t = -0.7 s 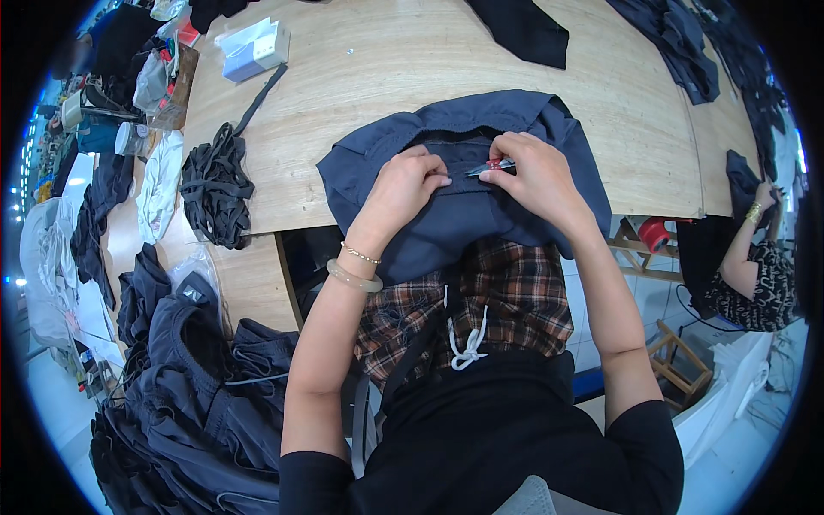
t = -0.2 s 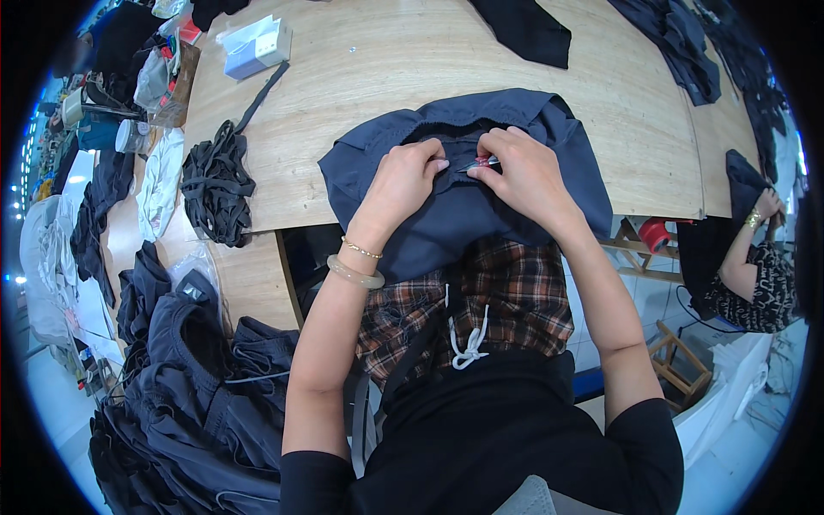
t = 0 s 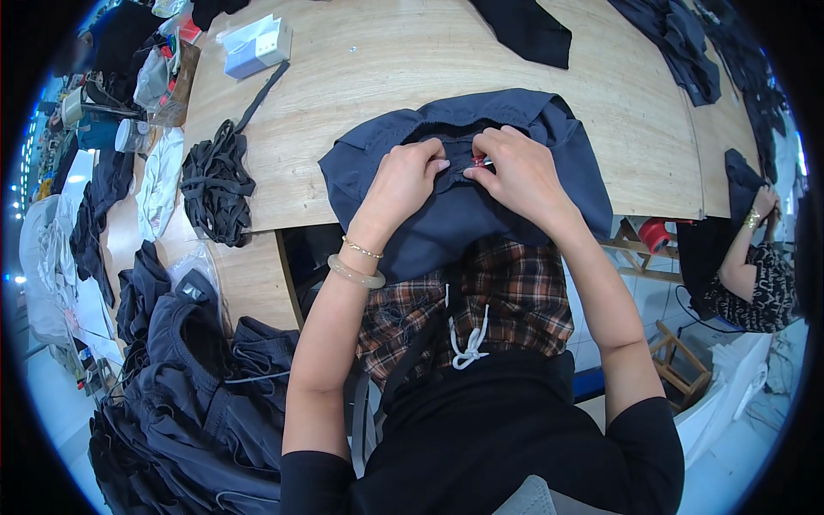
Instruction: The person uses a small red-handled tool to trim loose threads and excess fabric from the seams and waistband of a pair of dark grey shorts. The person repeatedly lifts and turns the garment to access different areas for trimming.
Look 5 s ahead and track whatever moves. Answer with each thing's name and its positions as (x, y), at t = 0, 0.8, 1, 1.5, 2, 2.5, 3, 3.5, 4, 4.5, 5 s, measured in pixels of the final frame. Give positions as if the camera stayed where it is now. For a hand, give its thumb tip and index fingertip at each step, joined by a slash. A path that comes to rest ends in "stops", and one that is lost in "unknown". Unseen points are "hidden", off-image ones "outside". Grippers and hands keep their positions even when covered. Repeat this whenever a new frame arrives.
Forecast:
red-handled thread snips: (480, 161) (495, 161) (515, 150) (505, 152) (491, 161) (482, 164) (482, 162) (498, 162) (501, 160) (486, 156) (492, 157)
left hand: (443, 162)/(438, 156) (404, 158)/(401, 156) (430, 163)/(425, 153) (447, 170)/(440, 165) (441, 152)/(437, 154) (444, 151)/(438, 154) (443, 152)/(437, 155) (455, 174)/(447, 159) (450, 163)/(448, 153) (448, 153)/(442, 151) (441, 157)/(436, 154)
right hand: (472, 170)/(485, 158) (490, 170)/(504, 157) (506, 159)/(521, 148) (494, 162)/(510, 151) (484, 169)/(501, 161) (477, 171)/(493, 162) (475, 170)/(489, 161) (493, 167)/(507, 159) (497, 166)/(512, 158) (483, 166)/(497, 155) (486, 164)/(501, 155)

